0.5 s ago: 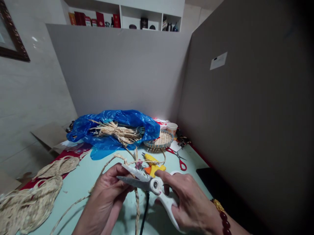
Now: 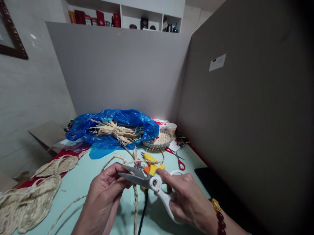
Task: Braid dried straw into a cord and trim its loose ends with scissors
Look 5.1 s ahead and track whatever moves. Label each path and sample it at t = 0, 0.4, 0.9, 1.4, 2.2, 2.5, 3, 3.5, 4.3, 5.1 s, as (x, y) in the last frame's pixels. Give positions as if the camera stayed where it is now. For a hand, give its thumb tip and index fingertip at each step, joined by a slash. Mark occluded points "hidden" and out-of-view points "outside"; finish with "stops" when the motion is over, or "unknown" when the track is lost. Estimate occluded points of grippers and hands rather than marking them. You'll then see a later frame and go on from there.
white-handled scissors: (156, 183) (163, 165) (165, 167) (171, 160) (171, 163) (171, 163) (171, 177) (172, 167) (163, 176) (160, 171)
braided straw cord: (135, 187) (134, 180) (143, 179) (151, 183) (155, 183) (154, 183) (152, 185) (145, 178) (138, 186) (136, 177)
left hand: (135, 176)/(130, 174) (134, 171)/(128, 173) (145, 176)/(148, 176) (153, 187)/(154, 180) (152, 191)/(153, 174) (153, 190)/(152, 175) (156, 189)/(152, 178) (148, 182)/(146, 181) (141, 179)/(141, 175) (137, 176)/(136, 161)
right hand: (175, 202)/(155, 179) (159, 183)/(159, 172) (152, 191)/(158, 175) (159, 181)/(163, 167) (156, 185)/(164, 170) (159, 185)/(164, 169) (159, 187)/(165, 169) (160, 185)/(161, 168) (185, 184)/(164, 163) (161, 186)/(158, 177)

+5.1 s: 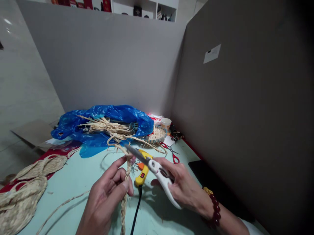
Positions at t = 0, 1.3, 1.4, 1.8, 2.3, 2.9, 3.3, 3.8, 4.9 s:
white-handled scissors: (154, 166) (162, 166) (162, 166) (150, 173) (151, 175) (151, 175) (151, 174) (152, 175) (159, 165)
braided straw cord: (128, 175) (148, 180) (148, 181) (126, 171) (126, 167) (123, 169) (124, 170) (123, 170) (132, 171)
right hand: (154, 182)/(151, 173) (153, 186)/(155, 169) (154, 187)/(155, 170) (155, 192)/(152, 178) (168, 187)/(153, 169) (172, 188)/(153, 166) (171, 187)/(152, 166) (169, 186)/(155, 171) (153, 180)/(159, 178)

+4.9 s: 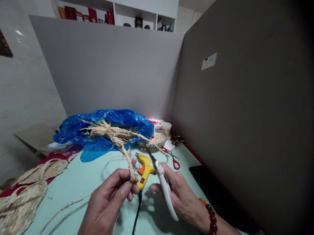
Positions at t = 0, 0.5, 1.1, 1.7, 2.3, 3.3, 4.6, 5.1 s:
white-handled scissors: (159, 170) (161, 165) (175, 152) (191, 143) (166, 122) hidden (161, 177) (164, 176)
braided straw cord: (132, 176) (138, 180) (153, 188) (157, 191) (127, 173) (117, 166) hidden hidden
left hand: (135, 179)/(135, 181) (141, 186)/(142, 202) (148, 200)/(147, 212) (154, 199)/(146, 211) (127, 175)/(122, 193) (116, 165)/(122, 174) unknown
right hand: (153, 185)/(160, 183) (148, 184)/(154, 175) (158, 171)/(164, 162) (176, 161)/(176, 149) (150, 143)/(157, 130) unknown

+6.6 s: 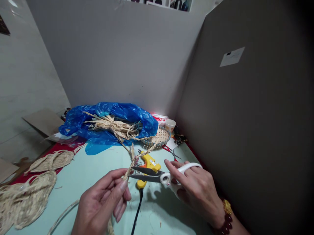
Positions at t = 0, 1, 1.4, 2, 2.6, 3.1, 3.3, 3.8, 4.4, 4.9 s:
white-handled scissors: (165, 179) (162, 179) (162, 175) (170, 157) (170, 156) (169, 157) (169, 159) (171, 159) (171, 157) (157, 182)
braided straw cord: (128, 174) (131, 176) (132, 175) (144, 180) (151, 184) (150, 187) (150, 189) (147, 186) (150, 189) (127, 173)
left hand: (128, 180)/(128, 172) (134, 184)/(130, 177) (133, 184)/(131, 176) (141, 186)/(138, 186) (148, 193)/(145, 192) (148, 195)/(145, 195) (148, 196)/(145, 202) (148, 192)/(146, 188) (151, 193)/(152, 199) (130, 176)/(133, 179)
right hand: (185, 180)/(166, 163) (181, 181)/(163, 164) (175, 180)/(161, 163) (156, 172)/(159, 158) (157, 176)/(159, 163) (156, 182)/(156, 164) (155, 186)/(156, 165) (155, 177)/(160, 164) (154, 179)/(159, 165) (163, 197)/(156, 174)

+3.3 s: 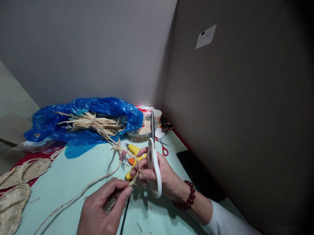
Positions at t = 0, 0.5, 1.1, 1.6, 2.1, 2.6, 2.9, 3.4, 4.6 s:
white-handled scissors: (152, 148) (154, 147) (154, 145) (143, 172) (141, 174) (141, 173) (141, 172) (142, 170) (159, 149)
braided straw cord: (134, 180) (132, 178) (135, 180) (108, 169) (109, 170) (110, 169) (110, 170) (109, 170) (137, 182)
left hand: (133, 187)/(131, 193) (133, 184)/(132, 180) (136, 184)/(139, 189) (110, 172)/(116, 174) (110, 179)/(115, 174) (113, 178)/(114, 171) (115, 180)/(114, 170) (109, 180)/(111, 171) (135, 186)/(131, 185)
right hand: (138, 176)/(140, 156) (139, 167)/(145, 154) (137, 169)/(144, 155) (150, 184)/(141, 164) (159, 184)/(140, 161) (160, 182)/(141, 159) (160, 181)/(142, 159) (157, 173)/(144, 159) (142, 173)/(145, 159)

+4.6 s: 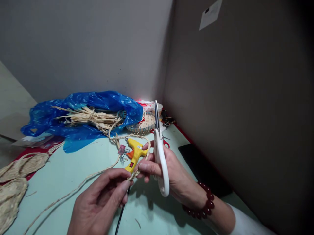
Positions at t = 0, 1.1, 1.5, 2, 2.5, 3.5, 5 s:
white-handled scissors: (158, 140) (160, 138) (159, 158) (151, 164) (150, 163) (151, 155) (173, 130)
braided straw cord: (134, 174) (133, 174) (109, 163) (109, 167) (110, 167) (109, 166) (141, 174)
left hand: (132, 179)/(128, 178) (134, 182)/(133, 177) (110, 170)/(111, 168) (108, 176)/(107, 169) (110, 176)/(108, 168) (109, 172)/(110, 165) unknown
right hand: (139, 165)/(144, 151) (141, 164)/(147, 145) (157, 169)/(149, 151) (174, 167)/(150, 152) (170, 165)/(148, 152) (151, 163)/(144, 156) (157, 146)/(160, 137)

